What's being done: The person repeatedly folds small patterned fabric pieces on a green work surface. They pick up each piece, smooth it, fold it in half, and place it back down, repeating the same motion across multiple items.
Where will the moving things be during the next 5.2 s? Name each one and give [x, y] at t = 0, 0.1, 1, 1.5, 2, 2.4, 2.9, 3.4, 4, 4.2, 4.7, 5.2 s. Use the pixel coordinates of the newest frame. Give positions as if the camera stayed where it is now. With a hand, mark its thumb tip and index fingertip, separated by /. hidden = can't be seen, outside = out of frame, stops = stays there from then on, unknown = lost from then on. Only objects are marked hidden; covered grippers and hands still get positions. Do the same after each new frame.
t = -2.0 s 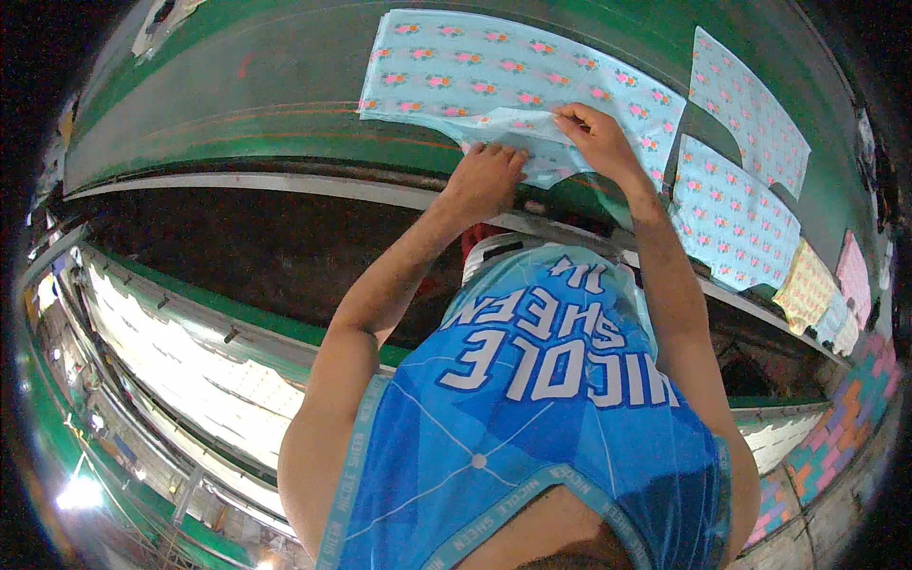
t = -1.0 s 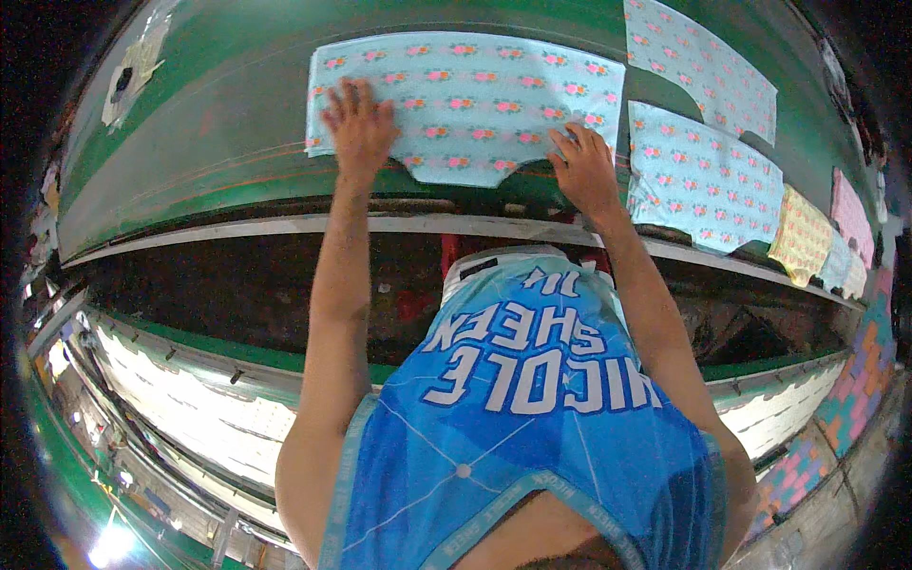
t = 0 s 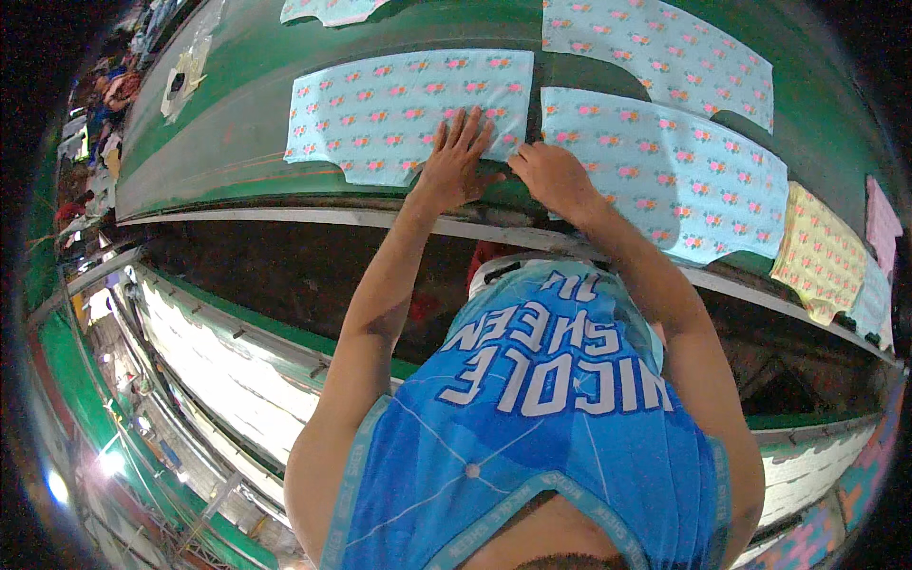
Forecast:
light blue floral fabric piece: [674, 174] [674, 174] [674, 174] [674, 174] [663, 171] [663, 175] [665, 173] [683, 207] [639, 219] [505, 169] [353, 148] [406, 123]
left hand: [497, 173]/[492, 125] [505, 178]/[497, 131] [501, 153]/[496, 143] [523, 154]/[516, 151] [551, 100]/[545, 94] [553, 97]/[548, 91] [555, 103]/[551, 97] [677, 316]/[689, 315] [431, 189]/[441, 181] [285, 166]/[295, 151] [220, 162]/[218, 157] [293, 92]/[292, 90]
right hand: [521, 169]/[524, 167] [544, 180]/[546, 178] [680, 190]/[684, 186] [675, 180]/[677, 176] [713, 165]/[717, 162] [714, 164]/[716, 162] [712, 162]/[717, 158] [732, 172]/[746, 151] [827, 232]/[823, 209] [801, 202]/[790, 169] [616, 97]/[608, 93] [558, 73]/[561, 84]

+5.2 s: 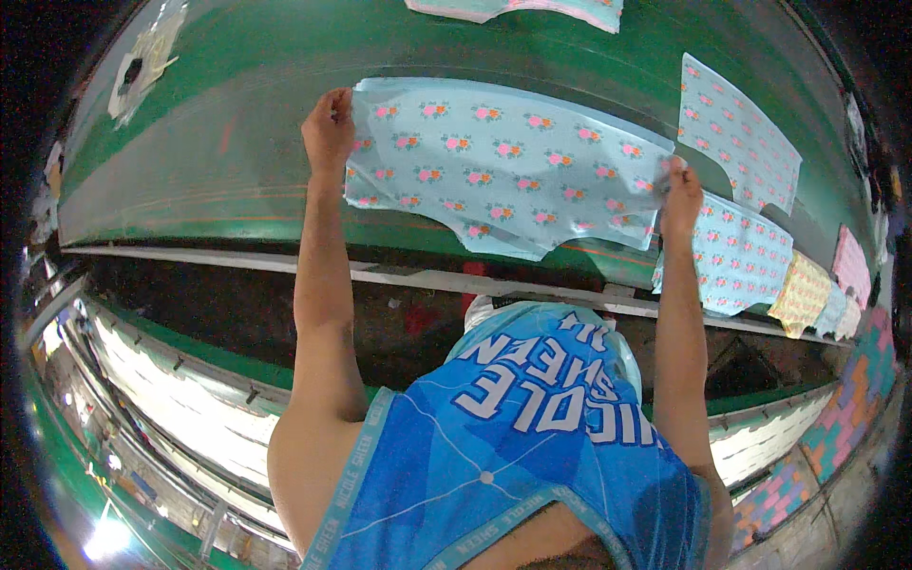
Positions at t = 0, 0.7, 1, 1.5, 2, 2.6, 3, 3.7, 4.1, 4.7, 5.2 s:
light blue floral fabric piece: [506, 168] [503, 174] [515, 169] [512, 164] [519, 166] [526, 160] stops
light blue floral fabric piece: [735, 256] [735, 256] [735, 256] [735, 256] [735, 256] [735, 256] [735, 256] [735, 256] [745, 272] [741, 269] [750, 306]
left hand: [345, 97]/[340, 92] [362, 96]/[359, 87] [455, 176]/[464, 163] [526, 249]/[530, 235] [513, 245]/[524, 240] [431, 134]/[406, 101] [415, 115]/[377, 85] [491, 134]/[477, 109] [667, 182]/[672, 174] [664, 193]/[668, 186] [733, 385]/[750, 385]
right hand: [676, 161]/[669, 167] [671, 158]/[671, 168] [662, 162]/[672, 160] [633, 228]/[653, 176] [635, 232]/[655, 170] [637, 206]/[656, 169] [610, 159]/[634, 130] [598, 205]/[621, 167] [728, 239]/[731, 230] [755, 241]/[759, 233] [773, 246]/[781, 234]

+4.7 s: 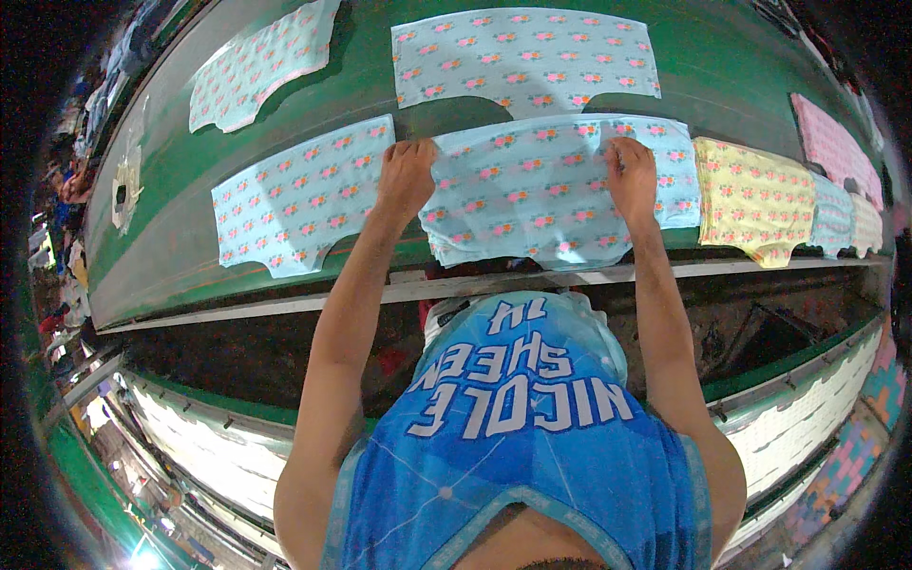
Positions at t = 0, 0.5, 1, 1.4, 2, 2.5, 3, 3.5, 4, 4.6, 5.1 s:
light blue floral fabric piece: [553, 188] [599, 230] [530, 230] [321, 235] [266, 233] [296, 207] stops
left hand: [426, 160]/[431, 151] [544, 350]/[578, 346] [334, 284]/[320, 273] [201, 281]/[194, 275] [194, 215]/[191, 215] [224, 189]/[224, 187] [253, 200]/[250, 189] [293, 178]/[288, 151] [254, 190]/[242, 170] [259, 206]/[240, 186] [244, 246]/[229, 237]
right hand: [612, 151]/[614, 138] [671, 150]/[669, 128] [783, 176]/[773, 154] [691, 188]/[718, 150] [394, 203]/[407, 133] [408, 194]/[416, 133] [399, 179]/[393, 145] [295, 188]/[292, 160] [316, 198]/[308, 165] [364, 166]/[363, 129] [390, 204]/[393, 165]

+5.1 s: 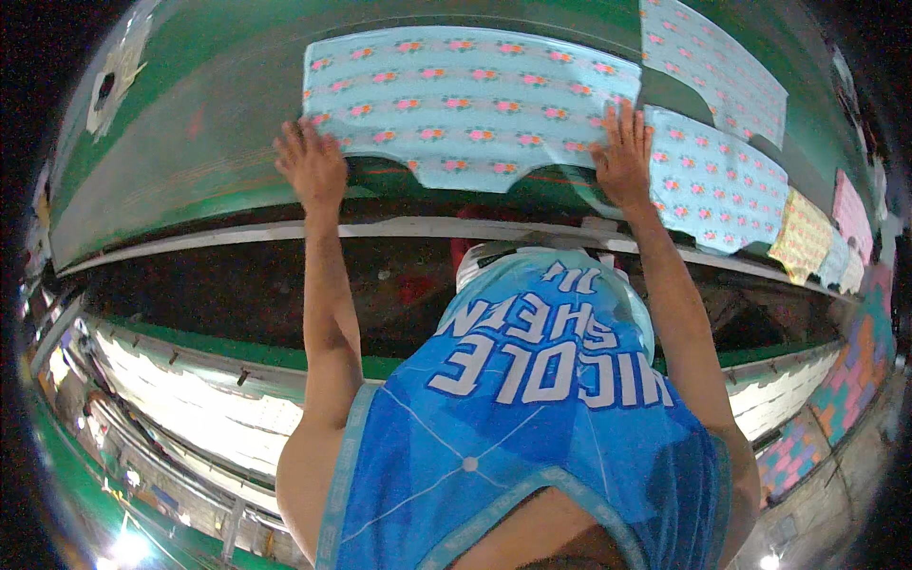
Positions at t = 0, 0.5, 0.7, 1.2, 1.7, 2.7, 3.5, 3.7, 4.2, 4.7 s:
light blue floral fabric piece: [472, 105] [475, 105] [475, 105] [464, 98] [461, 95] [454, 94] [479, 88] stops
left hand: [329, 138]/[303, 122] [304, 151]/[297, 153] [302, 149]/[298, 154] [307, 144]/[304, 148] [330, 148]/[316, 139] [321, 144]/[311, 146] [346, 113]/[305, 107] [346, 119]/[304, 116] [628, 111]/[627, 100] [643, 113]/[645, 107]
right hand: [591, 144]/[611, 109] [617, 181]/[619, 165] [622, 175]/[623, 165] [629, 171]/[627, 159] [590, 159]/[595, 147] [525, 148]/[527, 135] [615, 179]/[619, 171] [653, 191]/[657, 181] [690, 189]/[694, 176] [749, 180]/[750, 170]

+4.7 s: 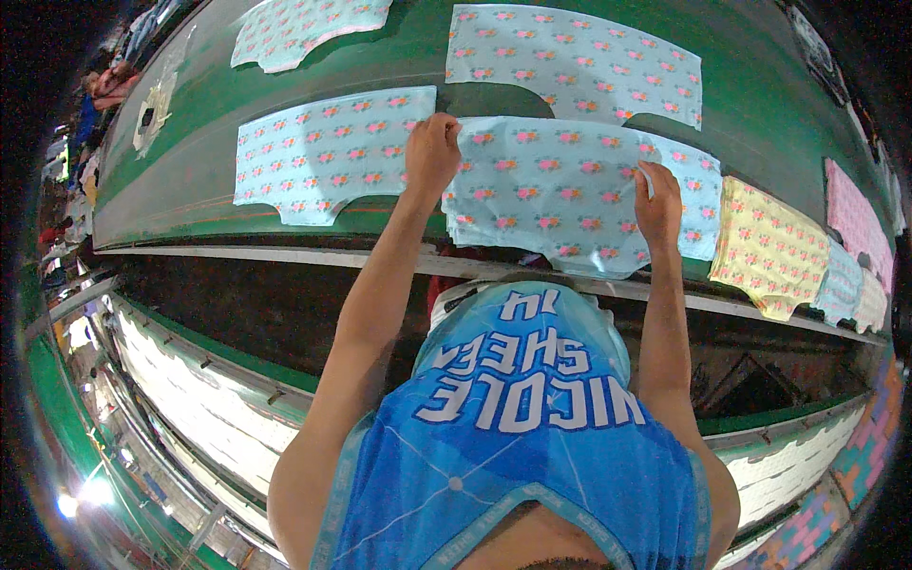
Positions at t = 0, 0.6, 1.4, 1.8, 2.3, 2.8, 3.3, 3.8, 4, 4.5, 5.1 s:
light blue floral fabric piece: [577, 190] [644, 267] [419, 172] [291, 197] [324, 158] [335, 161] [334, 164] [337, 161] [334, 160] [342, 150] [337, 159]
left hand: [458, 130]/[459, 123] [541, 373]/[574, 386] [215, 236]/[210, 232] [182, 224]/[177, 221] [241, 141]/[239, 134] [257, 142]/[254, 126] [260, 148]/[255, 130] [243, 196]/[234, 184] [245, 199]/[241, 197] [253, 195]/[252, 197] [283, 147]/[267, 129]
right hand: [641, 175]/[641, 163] [731, 203]/[730, 187] [735, 182]/[746, 160] [482, 165]/[514, 105] [428, 157]/[442, 104] [435, 160]/[454, 110] [438, 146]/[441, 108] [412, 124]/[429, 95] [401, 145]/[410, 110] [402, 145]/[408, 112] [394, 155]/[409, 117]

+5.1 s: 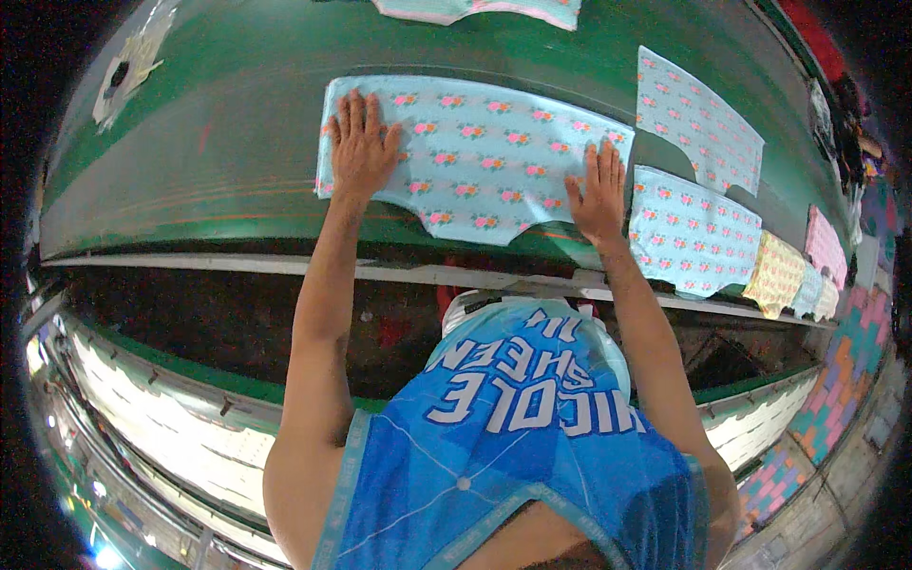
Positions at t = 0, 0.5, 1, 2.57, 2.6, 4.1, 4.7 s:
light blue floral fabric piece: [695, 232] [695, 232] [695, 232] [704, 243] [705, 246] [502, 205] [474, 151]
left hand: [395, 127]/[367, 97] [387, 106]/[356, 80] [361, 147]/[330, 122] [644, 207]/[649, 198] [653, 222]/[658, 212] [261, 194]/[252, 186] [334, 113]/[331, 93]
right hand: [566, 177]/[592, 145] [572, 153]/[602, 122] [568, 180]/[599, 149] [698, 225]/[703, 207] [699, 224]/[705, 205] [705, 232]/[715, 201] [618, 192]/[635, 142]

